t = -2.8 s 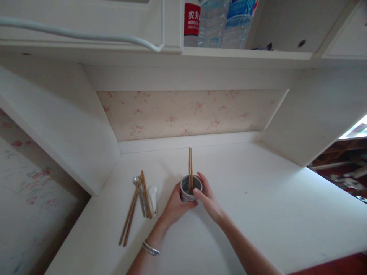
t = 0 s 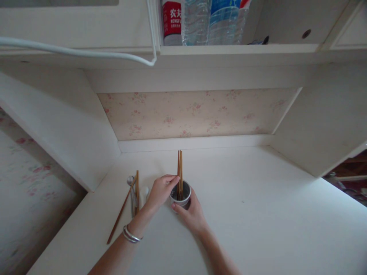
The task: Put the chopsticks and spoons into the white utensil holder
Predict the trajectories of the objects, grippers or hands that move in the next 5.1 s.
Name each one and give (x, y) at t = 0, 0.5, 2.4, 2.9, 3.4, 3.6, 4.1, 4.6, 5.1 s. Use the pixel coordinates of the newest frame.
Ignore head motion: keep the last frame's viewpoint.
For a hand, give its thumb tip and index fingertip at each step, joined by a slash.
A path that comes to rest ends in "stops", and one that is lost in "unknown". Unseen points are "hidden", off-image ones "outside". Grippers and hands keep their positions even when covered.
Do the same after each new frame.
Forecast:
brown wooden chopstick: (122, 209) (122, 209) (114, 207) (185, 174) (189, 173) (185, 176) stops
left hand: (179, 177)/(182, 178) (179, 177)/(182, 180) (184, 210)/(180, 185) (182, 212)/(179, 184) (185, 211)/(181, 184) (185, 210)/(180, 184) (185, 211)/(181, 184) (187, 211)/(183, 185) (167, 202)/(167, 190)
right hand: (174, 205)/(182, 183) (174, 205)/(182, 183) (113, 211)/(111, 205) (179, 177)/(180, 175) (188, 173)/(186, 174) (184, 177)/(182, 179) (183, 181)/(180, 180) (182, 205)/(189, 184) (177, 207)/(183, 186)

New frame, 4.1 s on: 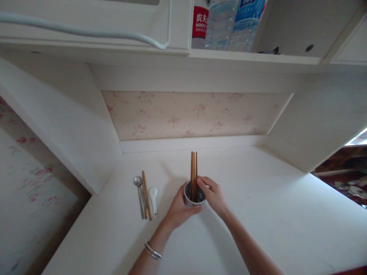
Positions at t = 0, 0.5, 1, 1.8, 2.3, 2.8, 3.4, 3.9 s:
light wooden chopstick: (147, 196) (147, 196) (147, 196) (146, 195) (150, 192) (172, 161) (192, 173) (190, 175)
left hand: (203, 208)/(194, 183) (205, 208)/(197, 183) (183, 200)/(180, 189) (149, 185)/(143, 187) (151, 184)/(148, 190) (173, 159)/(172, 164) (193, 176)/(193, 183) (192, 177)/(193, 185)
right hand: (198, 179)/(194, 178) (199, 203)/(201, 182) (195, 205)/(197, 185) stops

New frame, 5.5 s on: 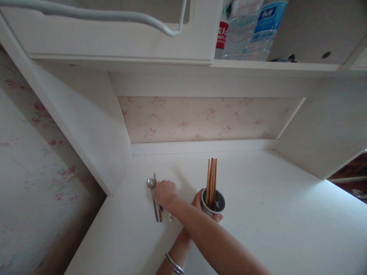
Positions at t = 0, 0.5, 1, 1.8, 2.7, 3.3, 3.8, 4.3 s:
white utensil holder: hidden (213, 203) (220, 199) (214, 204) stops
two-tone wooden chopstick: (158, 196) (169, 184) (188, 164) (223, 182) (219, 184) stops

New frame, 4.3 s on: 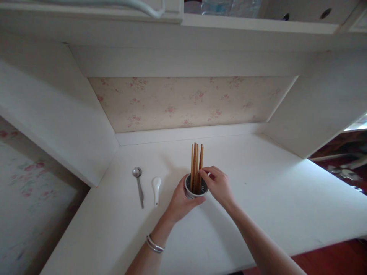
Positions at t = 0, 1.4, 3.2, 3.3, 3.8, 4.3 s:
metal spoon: (139, 185) (139, 185) (178, 160) (178, 161) (182, 171) (185, 180)
left hand: (206, 199)/(195, 174) (141, 178)/(137, 183) (183, 156)/(182, 157) (184, 157)/(182, 157) (190, 171)/(189, 167) (203, 198)/(195, 176)
right hand: (201, 170)/(199, 172) (193, 199)/(195, 176) stops

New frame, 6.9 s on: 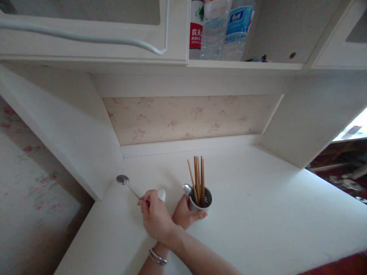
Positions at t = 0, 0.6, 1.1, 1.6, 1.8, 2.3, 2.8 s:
slim metal spoon: (133, 192) (226, 180) (209, 185) (207, 182) stops
left hand: (208, 215)/(202, 195) (208, 214)/(203, 192) (208, 214)/(202, 191) (207, 211)/(203, 193) (206, 212)/(201, 192) (171, 197)/(169, 199) (167, 199)/(162, 208)
right hand: (144, 204)/(141, 202) (221, 183)/(220, 179) (208, 185)/(203, 187) (205, 206)/(202, 186) stops

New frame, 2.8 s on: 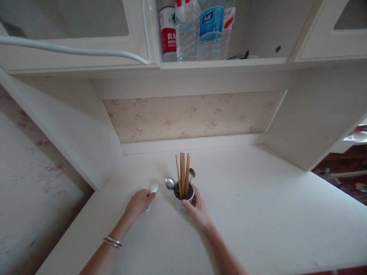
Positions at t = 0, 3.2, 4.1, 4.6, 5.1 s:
white utensil holder: (184, 198) (250, 171) (240, 169) stops
white ceramic spoon: (152, 194) (243, 160) stops
left hand: (155, 193)/(150, 201) (165, 188)/(168, 196) (162, 187)/(164, 195) stops
right hand: (183, 200)/(186, 184) (242, 173)/(260, 168) (158, 189)/(158, 197) stops

